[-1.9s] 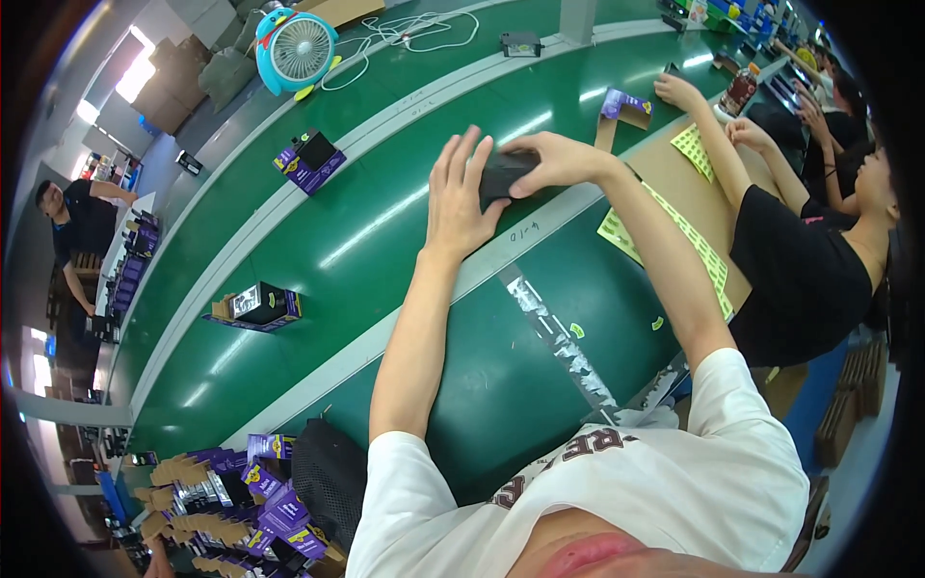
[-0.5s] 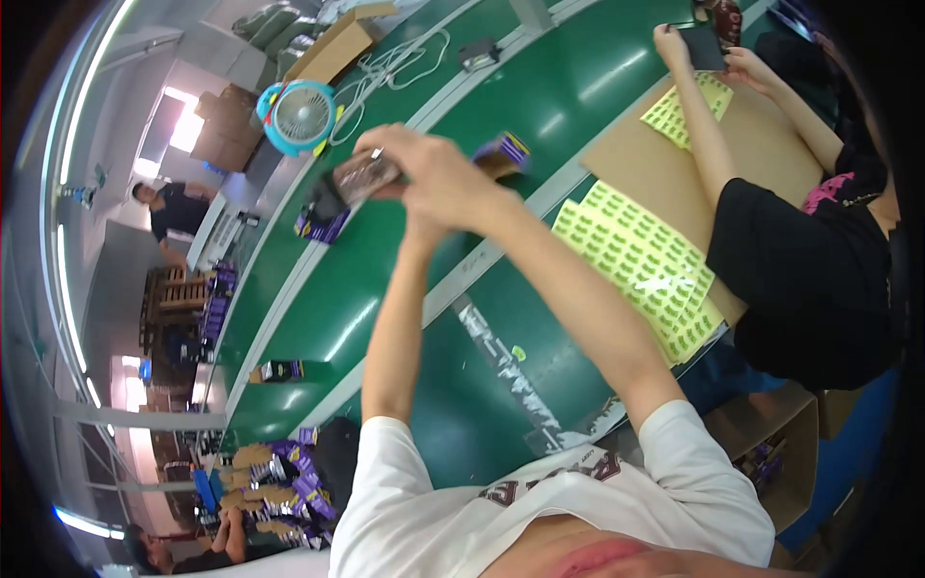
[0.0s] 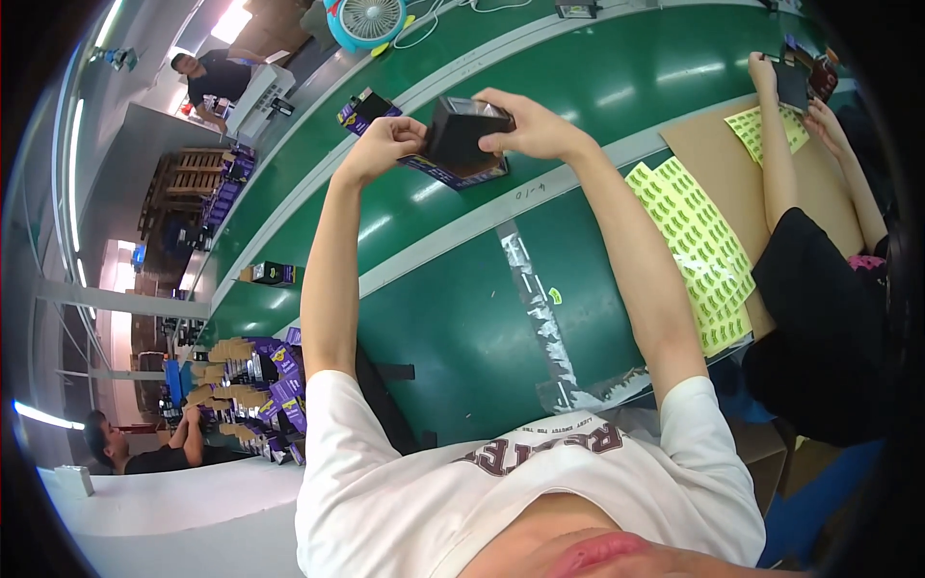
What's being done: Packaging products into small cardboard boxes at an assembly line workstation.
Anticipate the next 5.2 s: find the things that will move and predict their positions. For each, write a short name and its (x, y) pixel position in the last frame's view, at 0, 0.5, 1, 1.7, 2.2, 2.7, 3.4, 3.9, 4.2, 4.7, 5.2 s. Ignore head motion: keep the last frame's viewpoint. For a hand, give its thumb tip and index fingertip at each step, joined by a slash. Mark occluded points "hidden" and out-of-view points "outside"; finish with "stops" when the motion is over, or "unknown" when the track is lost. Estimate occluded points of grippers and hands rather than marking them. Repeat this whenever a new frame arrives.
black solar wall light: (465, 134) (437, 159) (418, 164) (414, 176) (425, 164) (262, 275) stops
purple cardboard display box: (462, 172) (417, 178) (387, 168) (379, 184) (395, 177) (258, 286) stops
black solar wall light: (791, 82) (791, 82) (791, 82) (791, 82) (791, 82) (791, 82) (471, 159) (459, 158) (484, 148) (476, 153) (455, 126)
left hand: (420, 145)/(429, 138) (392, 169)/(421, 148) (398, 178)/(406, 160) (394, 187)/(390, 165) (431, 173)/(397, 153) (382, 177)/(328, 188) (447, 173)/(415, 148) (434, 166)/(427, 158) (443, 162)/(432, 152) (441, 169)/(421, 150) (427, 167)/(415, 151)
right hand: (487, 145)/(472, 112) (464, 173)/(461, 140) (446, 195)/(442, 150) (454, 189)/(432, 142) (470, 194)/(455, 139) (535, 105)/(549, 61) (471, 128)/(462, 152) (467, 180)/(461, 148) (476, 177)/(465, 137) (476, 175)/(465, 139) (480, 143)/(470, 103)

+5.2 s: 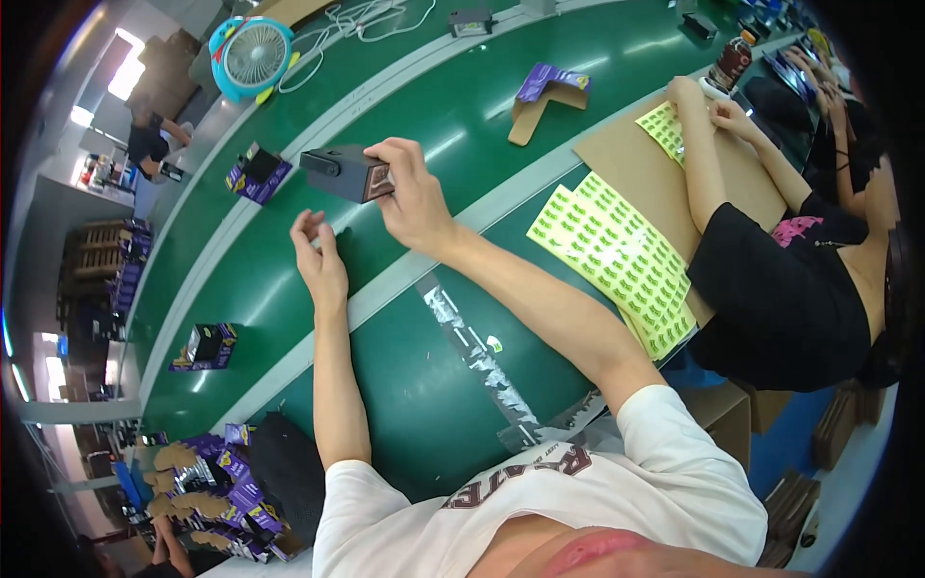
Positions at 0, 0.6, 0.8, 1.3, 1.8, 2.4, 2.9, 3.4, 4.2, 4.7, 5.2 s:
black solar wall light: (348, 173) (337, 73) (386, 62) (351, 217) (347, 226) (341, 205) (358, 198) (322, 223) (280, 274) (184, 409) (184, 409)
purple cardboard display box: (549, 94) (513, 109) (492, 99) (372, 232) (335, 232) (316, 231) (313, 235) (295, 252) (268, 304) (183, 407) (183, 407)
left hand: (326, 227)/(310, 210) (473, 129)/(455, 103) (422, 143)/(411, 127) (335, 208)/(345, 206) (296, 217)/(324, 202) (339, 229)/(305, 208) (343, 224)/(301, 209) (309, 239)/(265, 237) (545, 434)/(570, 436) (548, 428)/(562, 431) (551, 420)/(572, 421)
right hand: (380, 193)/(365, 151) (343, 143)/(328, 69) (379, 129)/(366, 56) (415, 188)/(382, 158) (408, 217)/(382, 153) (390, 228)/(379, 192) (383, 212)/(380, 197) (386, 246)/(372, 206) (328, 300)/(316, 258) (311, 303)/(308, 280) (315, 298)/(320, 290)

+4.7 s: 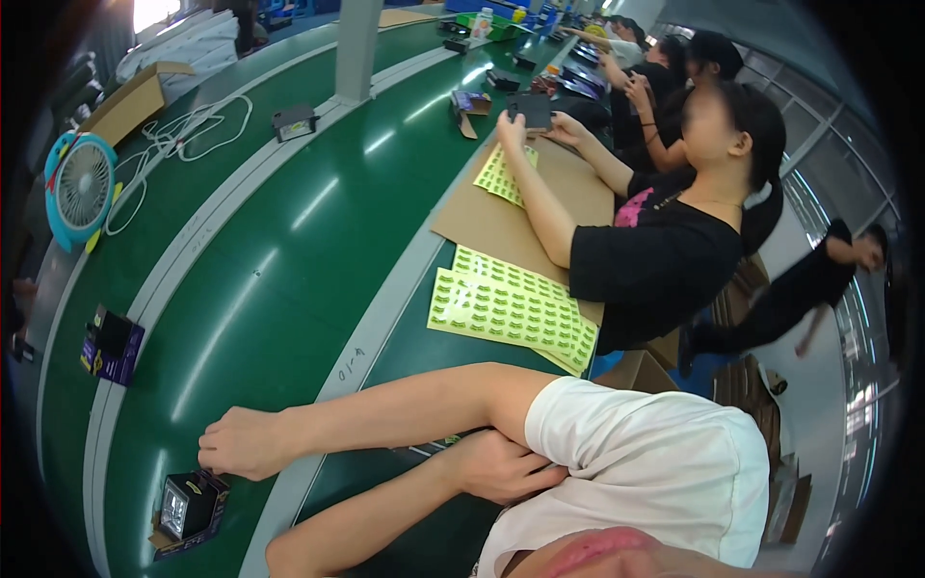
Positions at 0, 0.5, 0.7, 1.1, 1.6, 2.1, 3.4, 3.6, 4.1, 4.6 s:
black solar wall light: (529, 113) (529, 113) (529, 113) (529, 113) (529, 113) (529, 113) (263, 334) (245, 346) (259, 308) (282, 206)
purple cardboard display box: (470, 108) (470, 108) (470, 108) (470, 108) (470, 108) (470, 108) (470, 108) (470, 108) (282, 187) (213, 366)
left hand: (545, 473)/(559, 465) (542, 466)/(560, 454) (544, 465)/(558, 455) (546, 463)/(566, 449) (551, 460)/(568, 448) (549, 461)/(563, 449) (515, 431)/(530, 424) (407, 264)/(390, 225) (224, 229)/(232, 207) (179, 381)/(181, 372)
right hand: (231, 487)/(213, 463) (232, 481)/(232, 470) (234, 480)/(235, 471) (232, 478)/(232, 472) (233, 476)/(235, 471) (224, 464)/(222, 464) (266, 364)/(237, 302) (265, 376)/(233, 316) (237, 322)/(236, 303) (290, 255)/(274, 227)

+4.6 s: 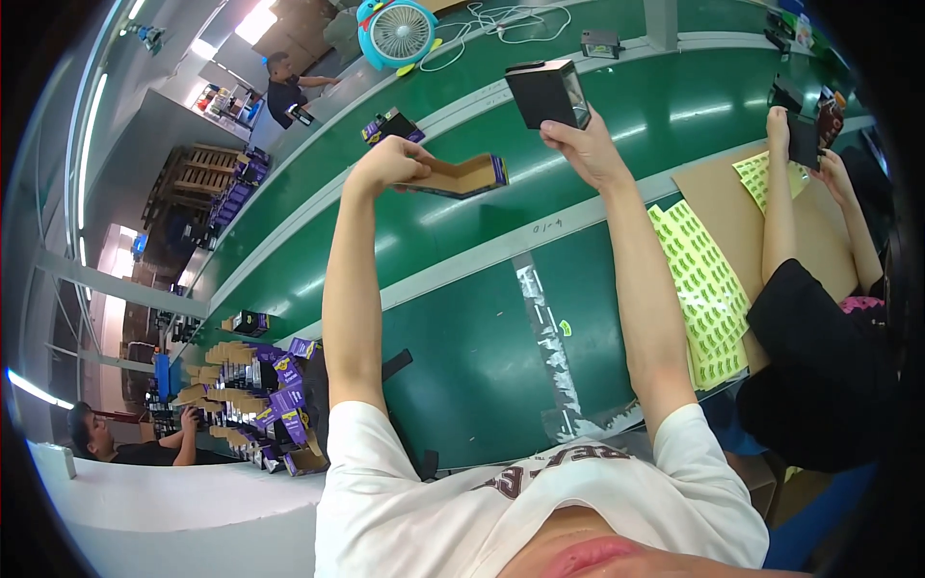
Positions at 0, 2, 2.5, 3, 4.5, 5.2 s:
black solar wall light: (548, 94) (253, 308) stops
purple cardboard display box: (460, 175) (248, 318) stops
black solar wall light: (802, 140) (802, 140) (802, 140) (802, 140) (802, 140) (531, 119)
purple cardboard display box: hidden hidden hidden hidden (386, 181) (417, 178)
left hand: (428, 168)/(434, 165) (329, 220)/(328, 207) (506, 163)/(500, 152) (493, 173)/(490, 164) (439, 176)/(421, 161) (468, 179)/(448, 154)
right hand: (542, 128)/(540, 106) (485, 196)/(485, 185) (524, 150)/(522, 138) (347, 328)/(331, 319) (529, 193)/(512, 147) (539, 112)/(519, 118)

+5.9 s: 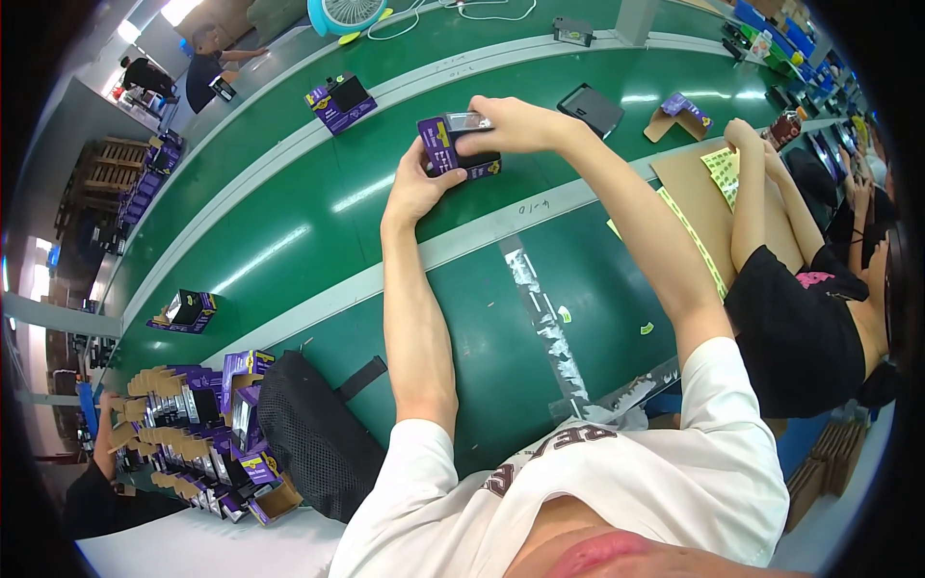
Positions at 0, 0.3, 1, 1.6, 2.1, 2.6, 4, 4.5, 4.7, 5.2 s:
black solar wall light: (470, 137) (448, 151) (418, 163) stops
purple cardboard display box: (445, 152) (427, 155) (395, 178) stops
black solar wall light: (590, 110) (590, 110) (533, 129) (526, 128) (609, 53) (596, 101) (410, 166) (194, 273) stops
purple cardboard display box: (676, 116) (676, 116) (676, 116) (676, 116) (676, 116) (581, 148) (384, 176) (188, 293) stops
left hand: (465, 180)/(450, 143) (444, 185)/(430, 151) (328, 152)/(288, 153) (475, 135)/(455, 111) (534, 158)/(511, 130) (448, 138)/(453, 133) (323, 179)/(363, 156) (286, 187)/(296, 155) (447, 147)/(453, 126) (476, 157)/(487, 159)
right hand: (472, 147)/(477, 125) (486, 174)/(449, 137) (531, 150)/(549, 107) (505, 134)/(490, 131) (525, 91)/(555, 63) (560, 130)/(555, 75) (470, 200)/(462, 158) (471, 192)/(465, 162) (468, 190)/(463, 170) (474, 194)/(470, 184)

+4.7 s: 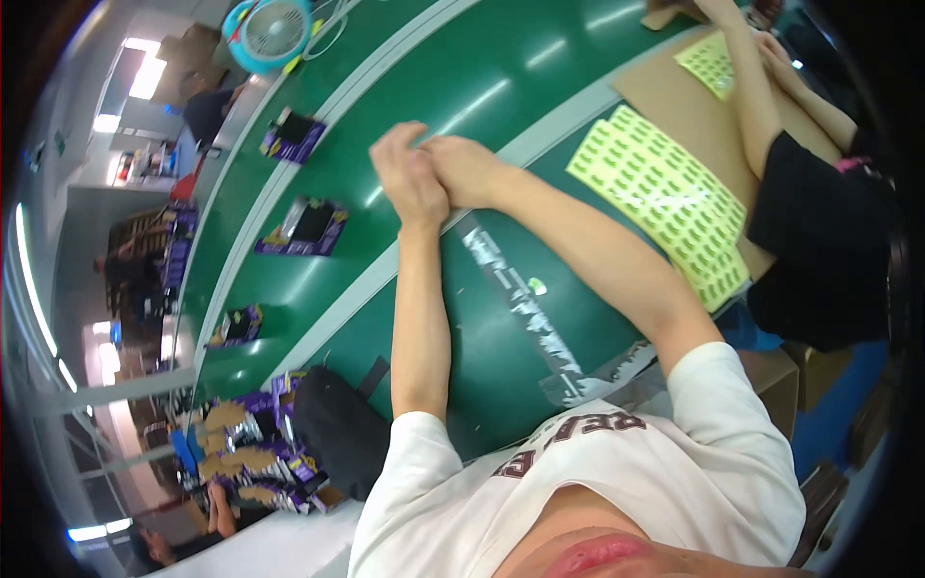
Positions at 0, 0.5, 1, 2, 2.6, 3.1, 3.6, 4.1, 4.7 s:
black solar wall light: hidden hidden hidden (566, 19) (566, 19) (566, 19) (566, 19) (489, 36) (332, 162)
purple cardboard display box: (669, 13) (669, 13) (669, 13) (669, 13) (669, 13) (669, 13) (549, 86) (401, 130) (394, 148)
left hand: (367, 161)/(375, 133) (416, 148)/(434, 142) unknown
right hand: (430, 177)/(418, 160) (435, 180)/(427, 172) (448, 194)/(449, 187) unknown

